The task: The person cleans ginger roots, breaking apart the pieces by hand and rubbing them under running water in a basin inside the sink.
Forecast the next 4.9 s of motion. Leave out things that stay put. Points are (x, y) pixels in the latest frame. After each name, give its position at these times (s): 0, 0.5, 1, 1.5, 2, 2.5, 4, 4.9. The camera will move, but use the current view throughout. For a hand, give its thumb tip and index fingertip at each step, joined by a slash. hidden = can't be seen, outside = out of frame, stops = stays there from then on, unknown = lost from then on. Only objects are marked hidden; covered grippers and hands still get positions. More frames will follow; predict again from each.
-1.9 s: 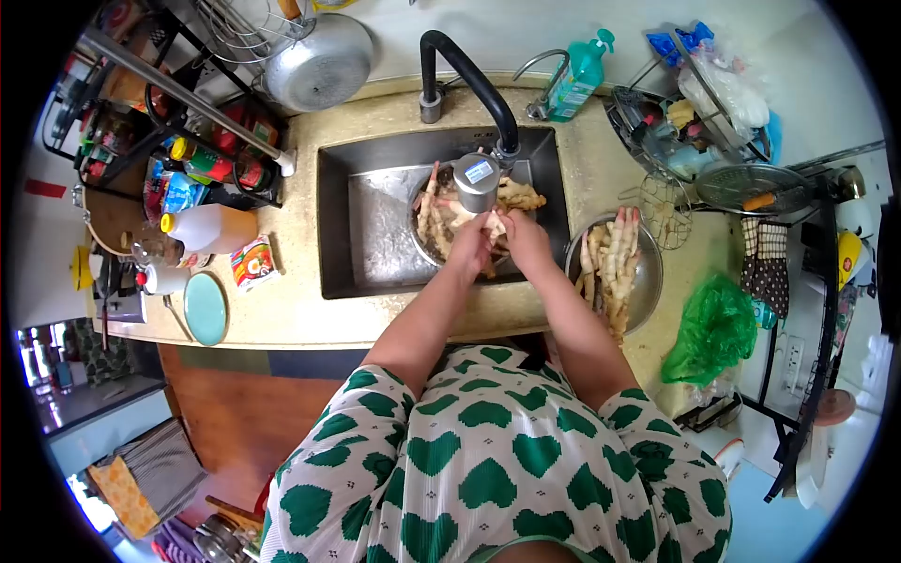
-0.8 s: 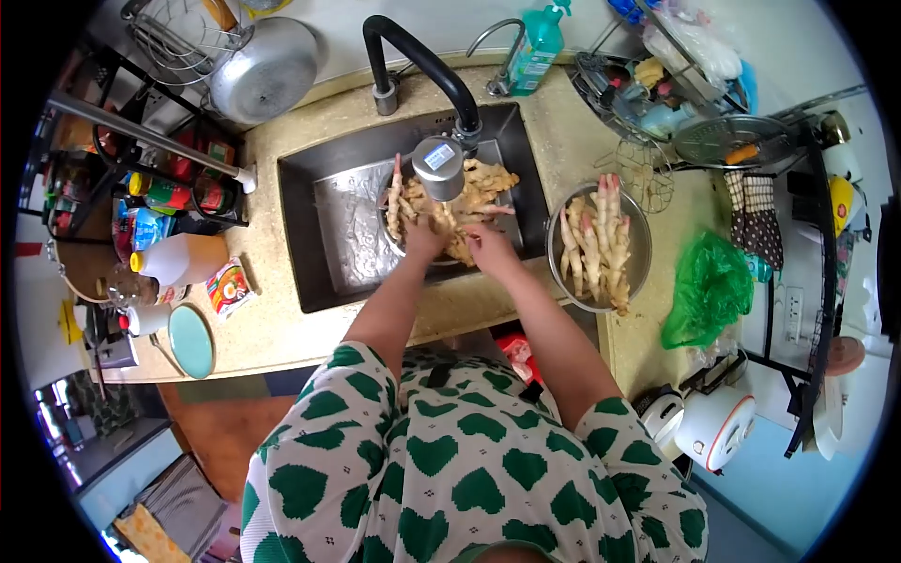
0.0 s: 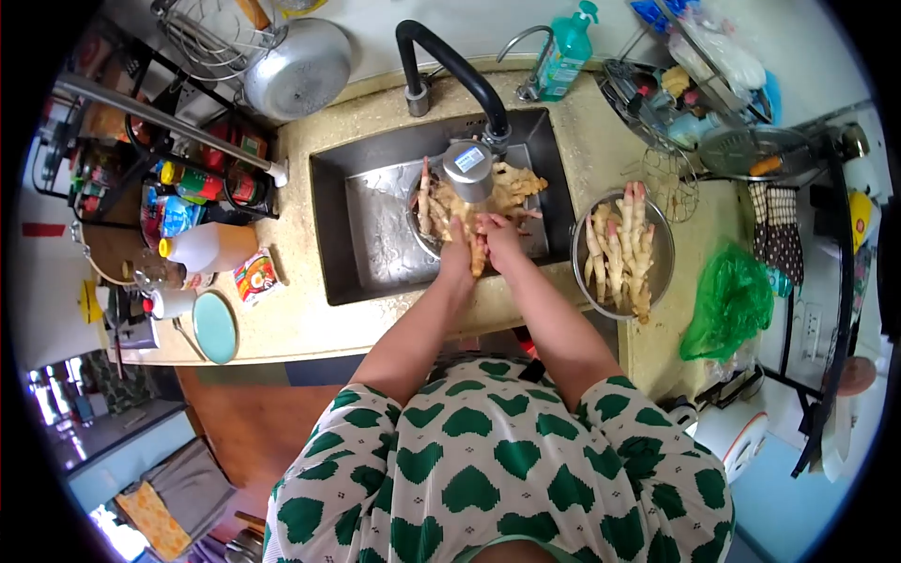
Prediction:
slender ginger piece with pointed shoot: (477, 248) (477, 261) (466, 251) (484, 233) (492, 220) (493, 220) (455, 210) (465, 210)
left hand: (456, 219)/(474, 231) (469, 240)/(481, 250) (458, 233)/(459, 236) (468, 201)/(479, 213) (480, 189)/(485, 201) (483, 192)/(483, 204) (452, 207)/(453, 201) (440, 196)/(446, 206)
right hand: (481, 217)/(475, 219) (489, 213)/(487, 215) (492, 218)/(485, 222) (486, 227)/(480, 247) (505, 224)/(502, 243) (499, 232)/(508, 237) (469, 201)/(475, 211) (506, 192)/(494, 210)

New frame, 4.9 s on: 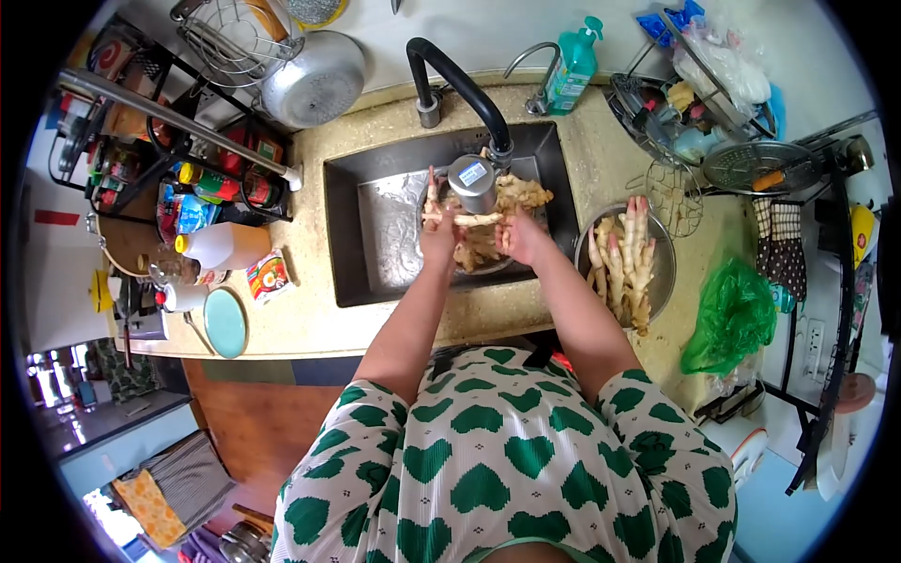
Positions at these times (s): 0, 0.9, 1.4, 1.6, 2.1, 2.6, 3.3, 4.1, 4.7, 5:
slender ginger piece with pointed shoot: (472, 220) (478, 249) (481, 251) (484, 254) (495, 239) (520, 231) hidden hidden hidden hidden
left hand: (448, 205)/(454, 216) (470, 213)/(476, 221) (475, 215)/(482, 218) (480, 215)/(485, 228) (478, 215)/(496, 214) (486, 211)/(489, 219) (448, 234)/(445, 219) (439, 251)/(438, 244) (455, 246)/(454, 243) (454, 246)/(453, 245)
right hand: (512, 204)/(500, 220) (485, 217)/(477, 217) (490, 214)/(484, 216) (494, 213)/(489, 213) (495, 247)/(507, 234) (520, 247)/(531, 239) (494, 254)/(490, 247) (452, 254)/(463, 252) (478, 241)/(475, 231) (467, 241)/(465, 234)

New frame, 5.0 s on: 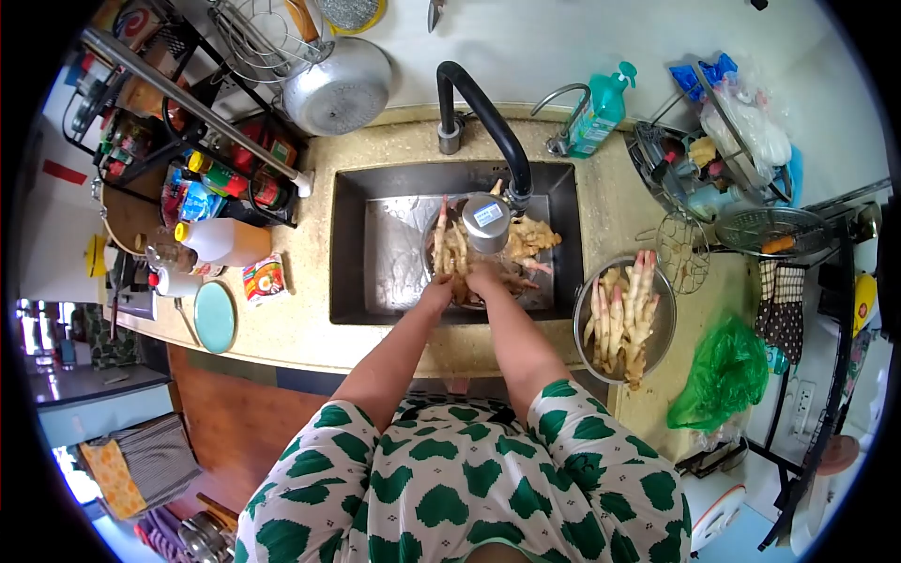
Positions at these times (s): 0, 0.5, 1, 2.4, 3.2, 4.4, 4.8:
large branched ginger root with long shoot: hidden (488, 281) (476, 275) (474, 292) (482, 274) (498, 257) (499, 266)
left hand: (456, 278)/(455, 276) (486, 267)/(485, 277) (470, 274)/(471, 282) (468, 285)/(468, 308) (474, 264)/(480, 275) (502, 261)/(493, 255) (495, 256)/(496, 259)
right hand: (470, 274)/(469, 267) (493, 273)/(488, 277) (492, 253)/(480, 257) (498, 240)/(497, 249) (489, 249)/(480, 254) (507, 242)/(499, 242) (502, 243)/(497, 247)

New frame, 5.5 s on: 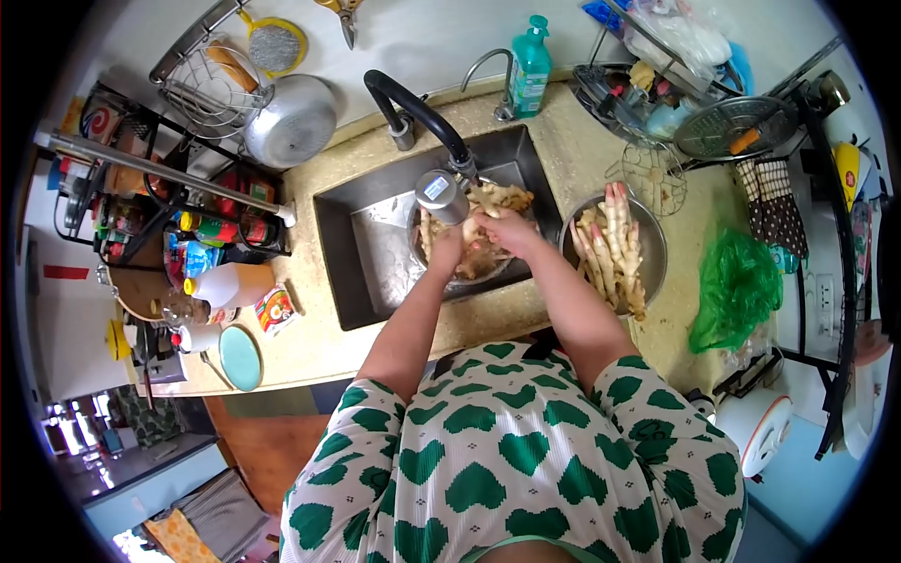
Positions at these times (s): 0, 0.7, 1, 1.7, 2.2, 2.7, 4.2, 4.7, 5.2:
large branched ginger root with long shoot: (476, 225) (482, 221) (481, 221) (492, 221) (483, 222) (484, 220) (492, 215) (486, 217) (479, 229)
left hand: (457, 220)/(468, 235) (480, 227)/(474, 227) (462, 220)/(469, 232) (471, 226)/(476, 239) (475, 235)/(475, 219) (470, 226)/(467, 238) (461, 215)/(462, 211) (475, 230)/(477, 237) (479, 236)/(482, 231)
right hand: (477, 216)/(476, 219) (482, 205)/(485, 214) (484, 203)/(486, 210) (496, 205)/(498, 208) (489, 201)/(484, 205) (489, 202)/(486, 201) (510, 199)/(508, 200) (504, 198)/(500, 195) (485, 212)/(478, 209)

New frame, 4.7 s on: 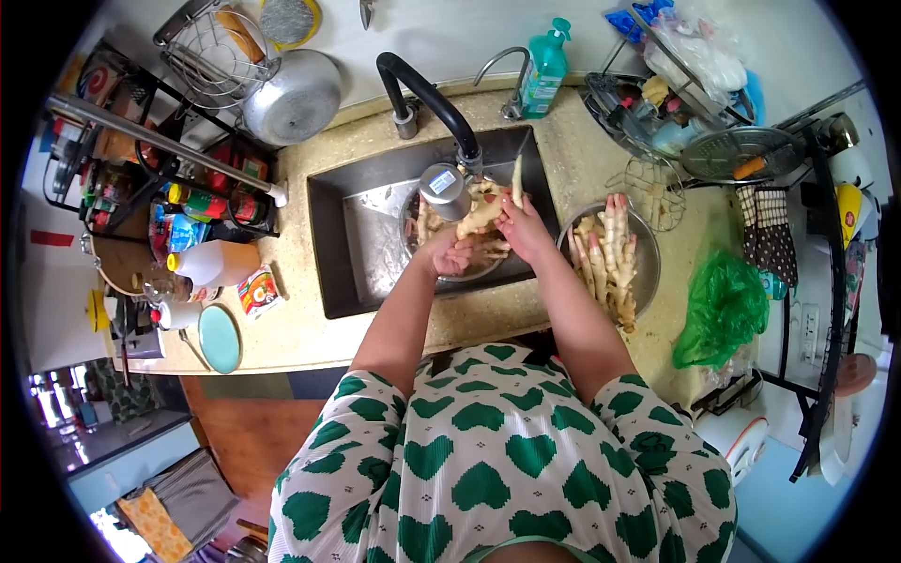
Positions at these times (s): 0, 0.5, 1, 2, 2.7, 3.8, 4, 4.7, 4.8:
large branched ginger root with long shoot: (484, 215) (476, 227) (469, 239) (475, 234) (471, 245) (468, 253) (455, 251) (457, 237) (463, 234)
left hand: (472, 227)/(473, 235) (476, 234)/(479, 229) (455, 226)/(472, 240) (465, 244)/(444, 236) (471, 254)/(445, 245) (477, 256)/(480, 263) (461, 254)/(462, 262) (445, 222)/(446, 225) (447, 217)/(450, 219)
right hand: (505, 198)/(501, 194) (485, 211)/(477, 206) (479, 204)/(463, 217) (459, 223)/(463, 216) (464, 223)/(463, 225) (474, 216)/(467, 227) (462, 214)/(455, 219) (488, 215)/(487, 208) (490, 225)/(490, 215)

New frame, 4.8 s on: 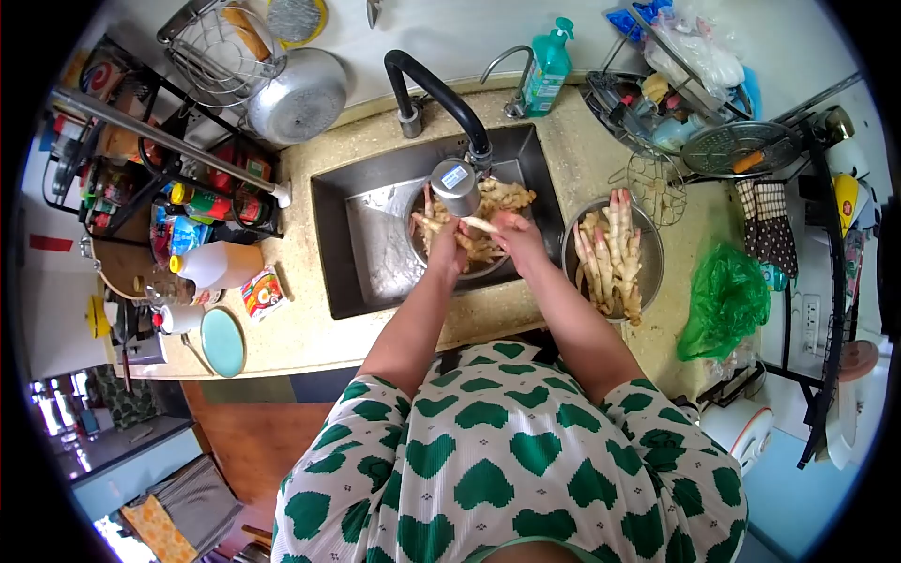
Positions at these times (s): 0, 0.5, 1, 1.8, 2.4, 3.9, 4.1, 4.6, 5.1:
large branched ginger root with long shoot: (469, 232) (490, 229) (480, 235) (477, 232) (503, 235) (596, 294) stops
long knobby ginger root: hidden hidden hidden hidden hidden (481, 248) (485, 255) (463, 260) (460, 266)
left hand: (454, 214)/(456, 217) (471, 204)/(483, 215) (466, 220)/(481, 218) (469, 214)/(484, 219) (470, 215)/(466, 219) (455, 230)/(463, 238) (465, 225)/(473, 231) (447, 233)/(448, 239) (444, 243)/(444, 251)
right hand: (497, 221)/(497, 212) (506, 228)/(503, 234) (481, 223)/(484, 229) (486, 213)/(472, 224) (515, 243)/(524, 239) (487, 246)/(487, 252) (493, 251)/(503, 247) (467, 210)/(454, 218) (465, 218)/(458, 225)

